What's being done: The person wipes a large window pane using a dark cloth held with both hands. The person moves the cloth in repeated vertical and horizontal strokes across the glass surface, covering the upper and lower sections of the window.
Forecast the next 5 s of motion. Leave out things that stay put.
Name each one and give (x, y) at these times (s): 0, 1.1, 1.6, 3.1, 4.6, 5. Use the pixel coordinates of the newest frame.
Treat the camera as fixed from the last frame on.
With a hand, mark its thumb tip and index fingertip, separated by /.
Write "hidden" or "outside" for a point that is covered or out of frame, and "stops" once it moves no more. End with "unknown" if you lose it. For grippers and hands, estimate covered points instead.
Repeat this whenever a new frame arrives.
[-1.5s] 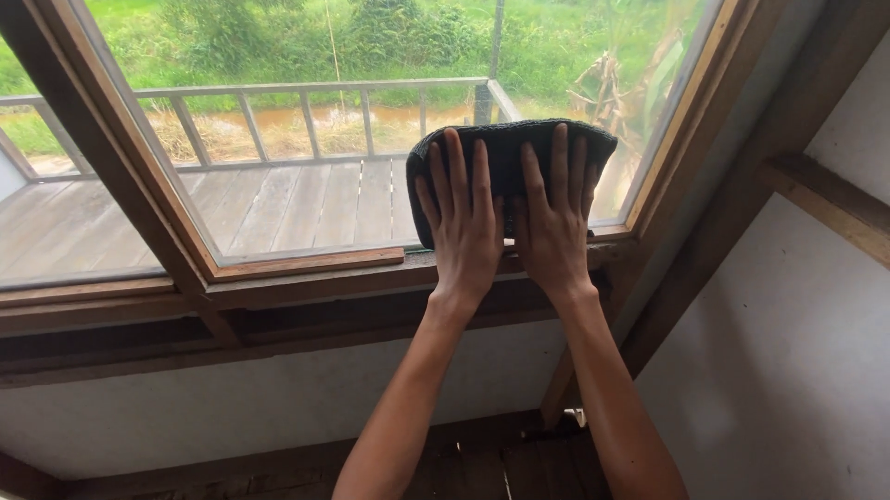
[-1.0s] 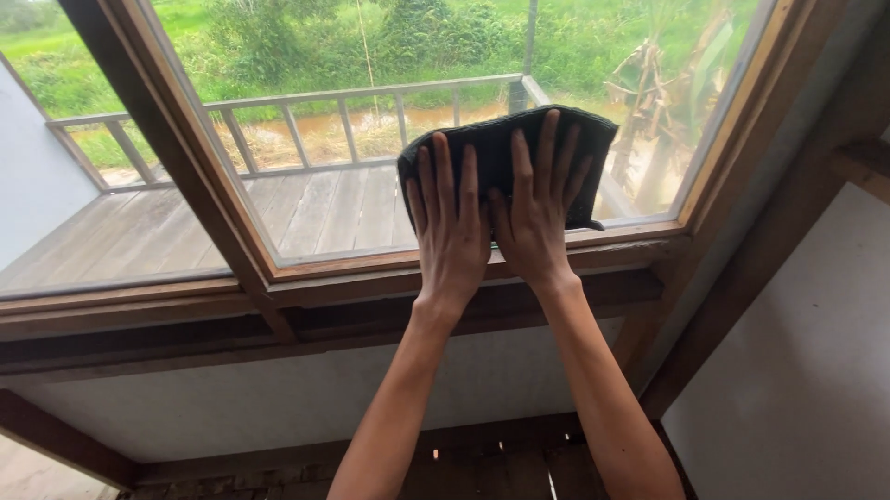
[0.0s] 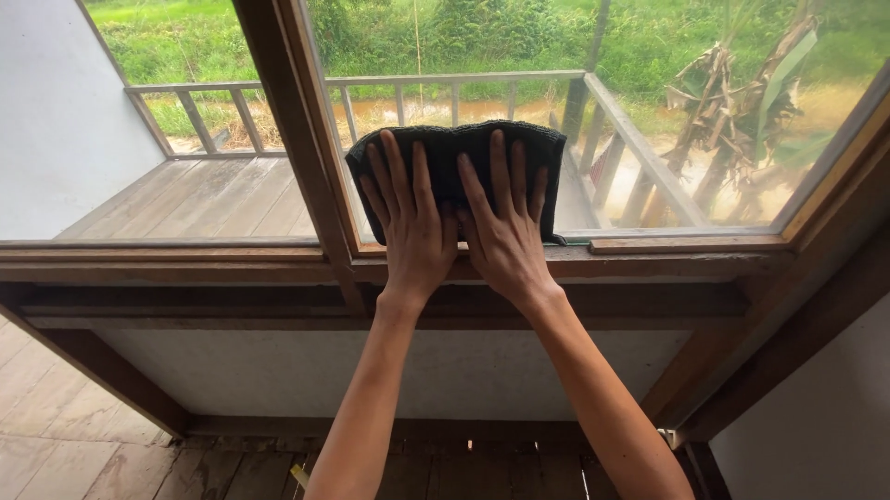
dark cleaning cloth: (456, 181) (614, 172) (633, 173) (691, 182) (733, 158) (610, 189)
left hand: (451, 201)/(420, 141) (595, 199)/(598, 138) (613, 201)/(614, 144) (665, 208)/(669, 152) (710, 193)/(723, 128) (594, 224)/(603, 160)
right hand: (461, 210)/(458, 158) (614, 187)/(633, 137) (621, 188)/(653, 132) (687, 196)/(720, 141) (722, 183)/(769, 113) (595, 224)/(627, 158)

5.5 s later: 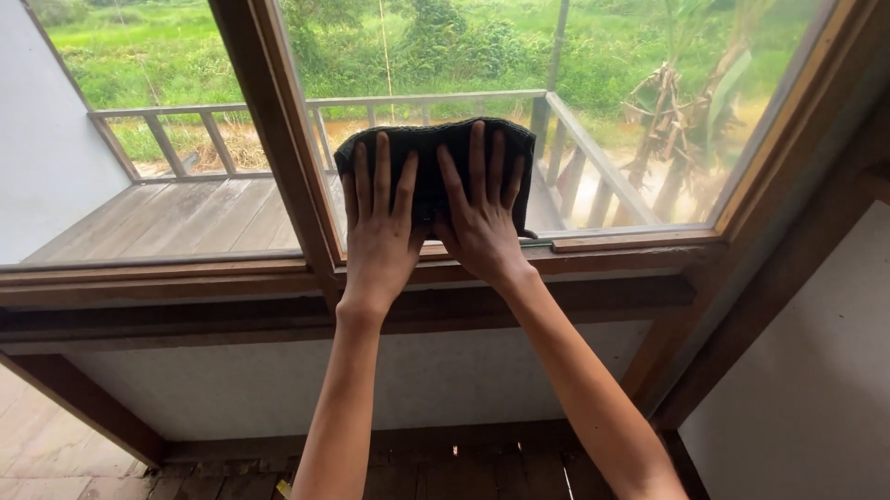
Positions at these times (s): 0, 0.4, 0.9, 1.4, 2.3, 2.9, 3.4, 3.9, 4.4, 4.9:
dark cleaning cloth: (434, 181) (430, 184) (433, 186) (432, 189) (431, 194) (431, 196) (412, 204) (412, 91) outside (421, 106)
left hand: (424, 223)/(416, 151) (416, 206)/(411, 157) (414, 208)/(409, 162) (405, 210)/(401, 178) (406, 215)/(396, 171) (422, 210)/(425, 170) (397, 222)/(397, 180) (399, 107)/(386, 46) outside (412, 120)/(383, 62)
right hand: (435, 213)/(439, 149) (435, 206)/(438, 156) (445, 214)/(447, 164) (451, 212)/(460, 166) (460, 207)/(468, 159) (452, 210)/(444, 169) (411, 225)/(417, 174) (409, 116)/(427, 46) outside (420, 124)/(436, 63)

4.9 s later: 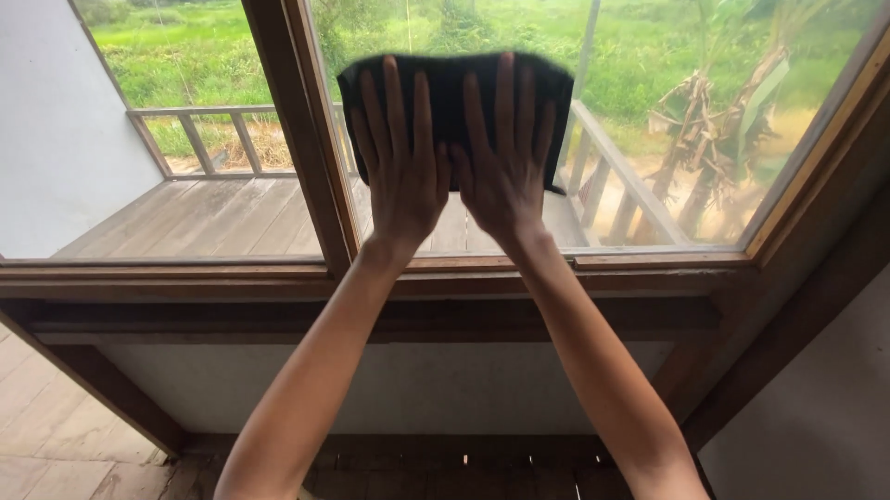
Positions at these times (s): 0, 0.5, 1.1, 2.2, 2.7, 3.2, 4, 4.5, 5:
dark cleaning cloth: (455, 122) (459, 165) outside (500, 141) outside (578, 18) (601, 171) outside outside
left hand: (445, 137)/(419, 79) (449, 180)/(428, 125) outside (496, 158)/(467, 100) outside unknown
right hand: (452, 139)/(471, 80) (456, 183)/(465, 126) outside (499, 159)/(509, 98) outside unknown

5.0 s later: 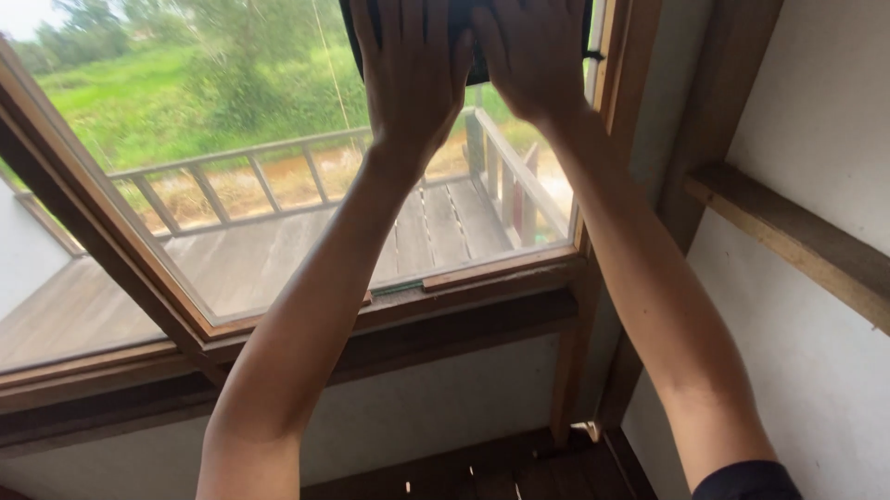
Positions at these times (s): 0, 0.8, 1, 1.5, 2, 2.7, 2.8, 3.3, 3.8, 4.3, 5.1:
dark cleaning cloth: (469, 35) (494, 115) (498, 4) (490, 5) (487, 199) (296, 236) (272, 233) (269, 242) (338, 228) (294, 240) (311, 230)
left hand: (470, 28)/outside (498, 148)/(472, 90) (503, 36)/outside outside (479, 223)/(467, 176) (300, 260)/(255, 220) (282, 259)/(233, 219) (290, 258)/(231, 227) (344, 258)/(304, 213) (308, 277)/(253, 233) (335, 251)/(280, 213)

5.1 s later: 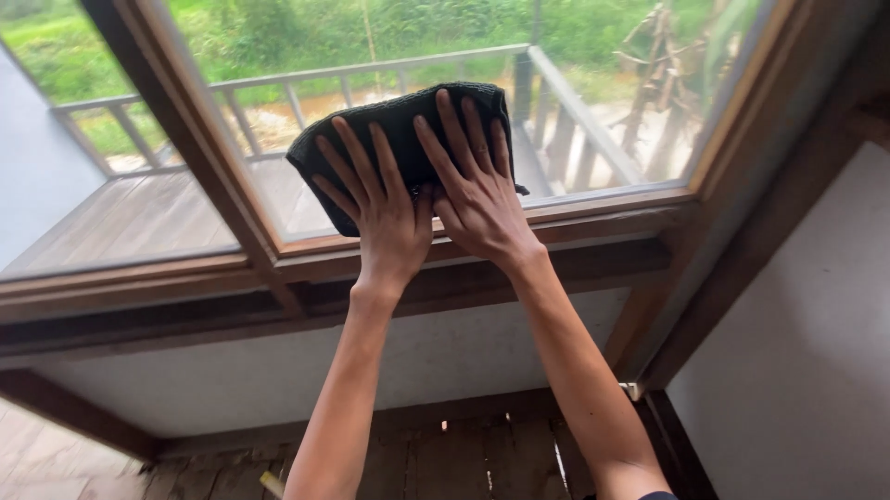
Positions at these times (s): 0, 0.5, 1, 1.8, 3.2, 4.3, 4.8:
dark cleaning cloth: (406, 153) (534, 132) (606, 146) (470, 138) (364, 173) stops
left hand: (427, 180)/(375, 128) (553, 156)/(525, 99) (597, 172)/(621, 118) (458, 169)/(451, 120) (349, 195)/(330, 144) (361, 195)/(335, 150) (368, 195)/(338, 155)
right hand: (440, 193)/(419, 122) (559, 156)/(570, 94) (620, 147)/(657, 103) (463, 153)/(501, 95) (385, 189)/(374, 149) (375, 202)/(365, 151) (367, 193)/(366, 150)

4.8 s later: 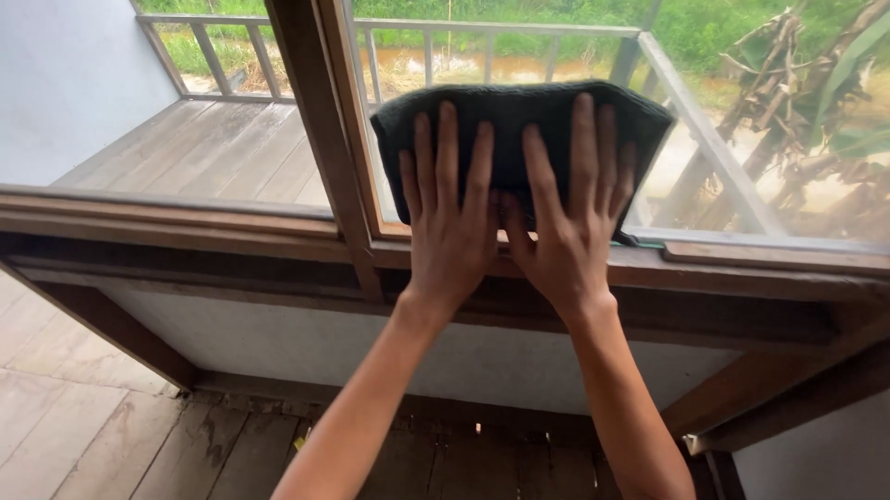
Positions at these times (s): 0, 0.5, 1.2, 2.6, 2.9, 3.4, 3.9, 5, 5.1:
dark cleaning cloth: (515, 160) (511, 166) (528, 157) hidden outside (560, 46) outside outside (762, 11)
left hand: (504, 188)/(488, 132) (504, 198)/(498, 143) (516, 188)/(514, 127) unknown
right hand: (507, 186)/(527, 132) (510, 197)/(529, 147) (526, 191)/(545, 135) unknown

